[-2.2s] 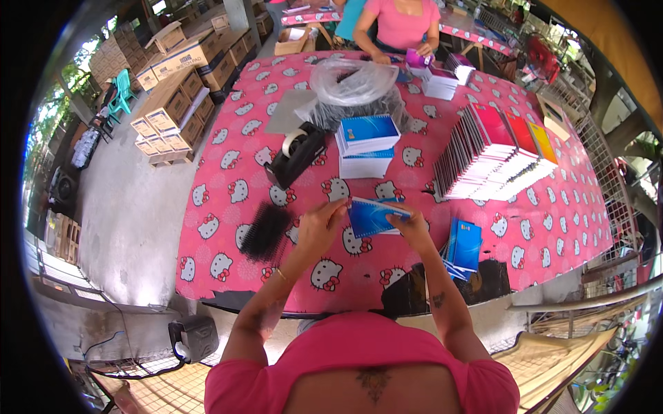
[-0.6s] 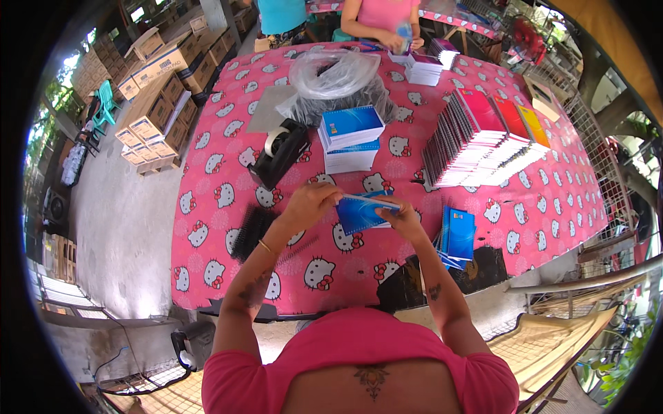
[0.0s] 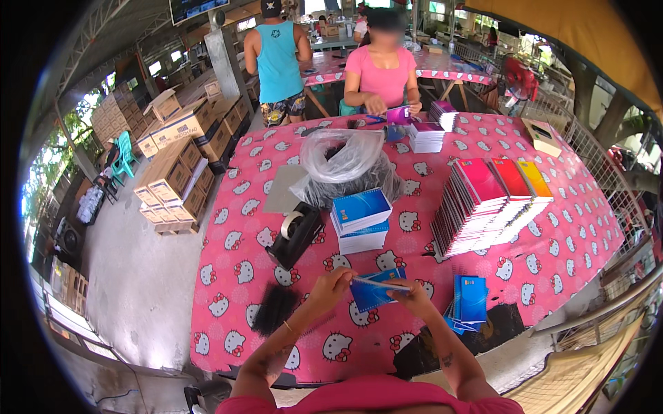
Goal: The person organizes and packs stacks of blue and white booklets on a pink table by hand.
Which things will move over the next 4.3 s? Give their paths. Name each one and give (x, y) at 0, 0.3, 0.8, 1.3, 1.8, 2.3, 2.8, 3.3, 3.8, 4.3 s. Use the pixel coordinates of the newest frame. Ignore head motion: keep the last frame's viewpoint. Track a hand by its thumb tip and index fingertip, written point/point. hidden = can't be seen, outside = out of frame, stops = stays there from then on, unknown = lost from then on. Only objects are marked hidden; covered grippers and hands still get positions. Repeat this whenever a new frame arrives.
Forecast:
blue spiral notebook: (379, 287) (376, 292) (377, 292) (380, 289) (385, 287) (390, 282) (396, 283) (395, 282) (390, 280) (389, 281)
left hand: (351, 279)/(353, 275) (351, 286)/(356, 278) (350, 287)/(354, 280) (352, 289)/(353, 280) (355, 289)/(354, 275) (382, 293)/(365, 261) (390, 293)/(377, 261) (395, 293)/(379, 261) (394, 301)/(381, 269) (387, 289)/(385, 270)

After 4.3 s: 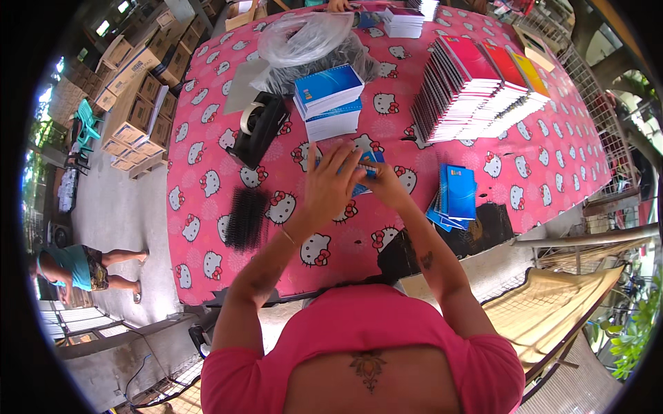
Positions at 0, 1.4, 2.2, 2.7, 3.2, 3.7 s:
blue spiral notebook: (365, 168) (392, 201) (458, 187) stops
blue spiral notebook: (349, 173) (349, 173) (364, 174) (351, 177) stops
left hand: (363, 176)/(359, 154) (396, 208)/(402, 196) (345, 166)/(356, 151) (294, 220)/(292, 210) (315, 177)/(313, 167) (309, 164)/(309, 162)
right hand: (355, 178)/(351, 167) (407, 202)/(405, 195) (372, 171)/(380, 147) (366, 174)/(361, 161) stops

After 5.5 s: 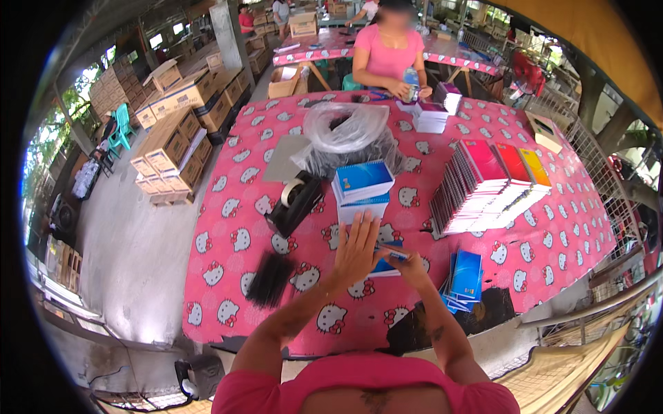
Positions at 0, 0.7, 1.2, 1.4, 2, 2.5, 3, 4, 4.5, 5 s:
blue spiral notebook: (390, 253) (372, 250) (373, 252) (391, 259) (393, 250) (448, 258) (471, 276) stops
blue spiral notebook: hidden hidden hidden hidden hidden (385, 259) (385, 259) (372, 251) (372, 255) (412, 228)
left hand: (385, 261)/(375, 230) (397, 274)/(390, 240) (395, 269)/(394, 245) (390, 257)/(392, 246) (390, 266)/(392, 258) (392, 246)/(393, 236) (374, 283)/(370, 278) (366, 263)/(371, 254) (361, 251)/(361, 234) (365, 255)/(369, 242)
right hand: (387, 259)/(382, 246) (385, 261)/(379, 248) (383, 263)/(380, 251) (390, 262)/(389, 250) (397, 258)/(401, 256) (455, 263)/(464, 247) (401, 240)/(403, 229) (390, 284)/(391, 272) (382, 255)/(386, 238) (422, 236)/(424, 232)

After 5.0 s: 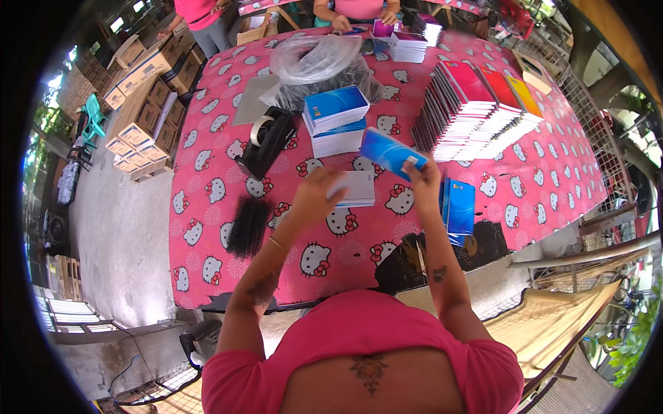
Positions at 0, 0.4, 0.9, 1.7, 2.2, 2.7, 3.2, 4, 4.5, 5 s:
blue spiral notebook: (393, 154) (411, 165) (396, 170) (396, 169) (351, 184) stops
blue booklet with white back: (354, 187) (353, 173) (154, 118) (169, 130) (212, 179) (212, 179) (212, 179) (212, 179) (212, 179) hidden
black spiral binding coil: hidden hidden hidden hidden hidden (272, 230) (291, 209) (302, 210) (293, 242) (289, 248)
left hand: (344, 186)/(347, 172) (332, 179)/(330, 173) (164, 128)/(169, 122) (186, 143)/(185, 140) (268, 215)/(259, 216) (269, 219)/(265, 219) (311, 196)/(307, 180) (316, 189)/(317, 180) (319, 180)/(320, 172) (346, 190)/(325, 152)
right hand: (404, 163)/(407, 159) (424, 174)/(426, 170) (412, 180)/(415, 178) (411, 181)/(415, 179) (367, 191)/(367, 179) (361, 189)/(359, 176) (359, 189)/(358, 177) (359, 188)/(358, 180) (359, 189)/(357, 181) (360, 182)/(361, 173)

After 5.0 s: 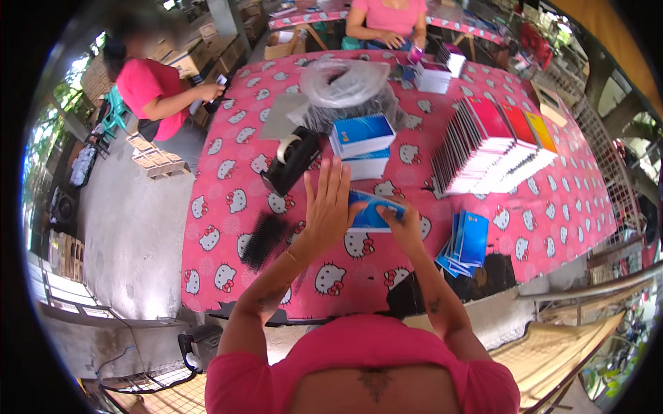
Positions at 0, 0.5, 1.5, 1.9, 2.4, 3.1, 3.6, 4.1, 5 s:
blue spiral notebook: (374, 208) (383, 211) (393, 210) (379, 201) (372, 209) (388, 209) (410, 187) (489, 223) (470, 230)
left hand: (368, 215)/(352, 177) (382, 215)/(359, 175) (398, 228)/(380, 181) (402, 237)/(391, 189) (393, 232)/(390, 199) (383, 210)/(384, 202) (399, 203)/(404, 192) (366, 233)/(370, 220) (344, 209)/(336, 190)
right hand: (382, 208)/(384, 199) (386, 212)/(387, 204) (384, 212)/(380, 203) (383, 208)/(378, 197) (379, 209)/(377, 198) (396, 212)/(395, 206) (417, 198)/(419, 190) (475, 228)/(472, 223) (378, 214)/(383, 201)

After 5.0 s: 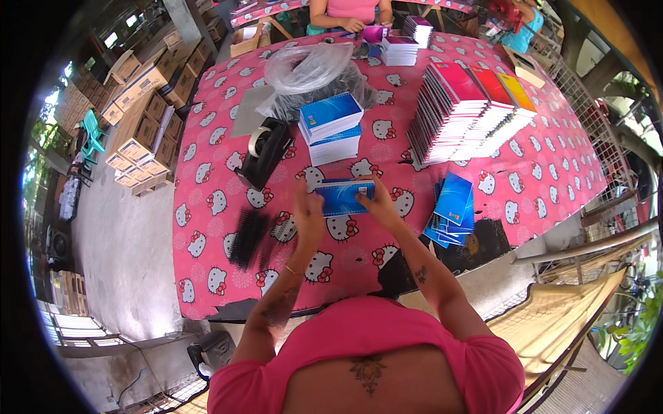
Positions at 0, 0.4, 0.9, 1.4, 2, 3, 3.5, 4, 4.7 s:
blue spiral notebook: (344, 197) (348, 194) (345, 193) (348, 192) (346, 191) (347, 190) (350, 192) (353, 197) (363, 192)
black spiral binding coil: hidden (286, 230) (297, 215) (298, 213) (289, 214) (279, 227) (282, 228) (306, 206) (344, 173)
left hand: (322, 195)/(311, 176) (299, 235)/(295, 222) (311, 202)/(311, 192) (315, 193)/(315, 185) (315, 191)/(317, 183) (312, 177)/(315, 177) (316, 190)/(317, 180) (335, 200)/(324, 173) (358, 209)/(333, 170)
right hand: (358, 195)/(361, 181) (360, 199)/(362, 190) (359, 199)/(349, 188) (360, 199)/(349, 189) (358, 198)/(346, 185) (362, 191)/(355, 178) (362, 194)/(353, 181) (364, 201)/(357, 187) (363, 199)/(360, 185)

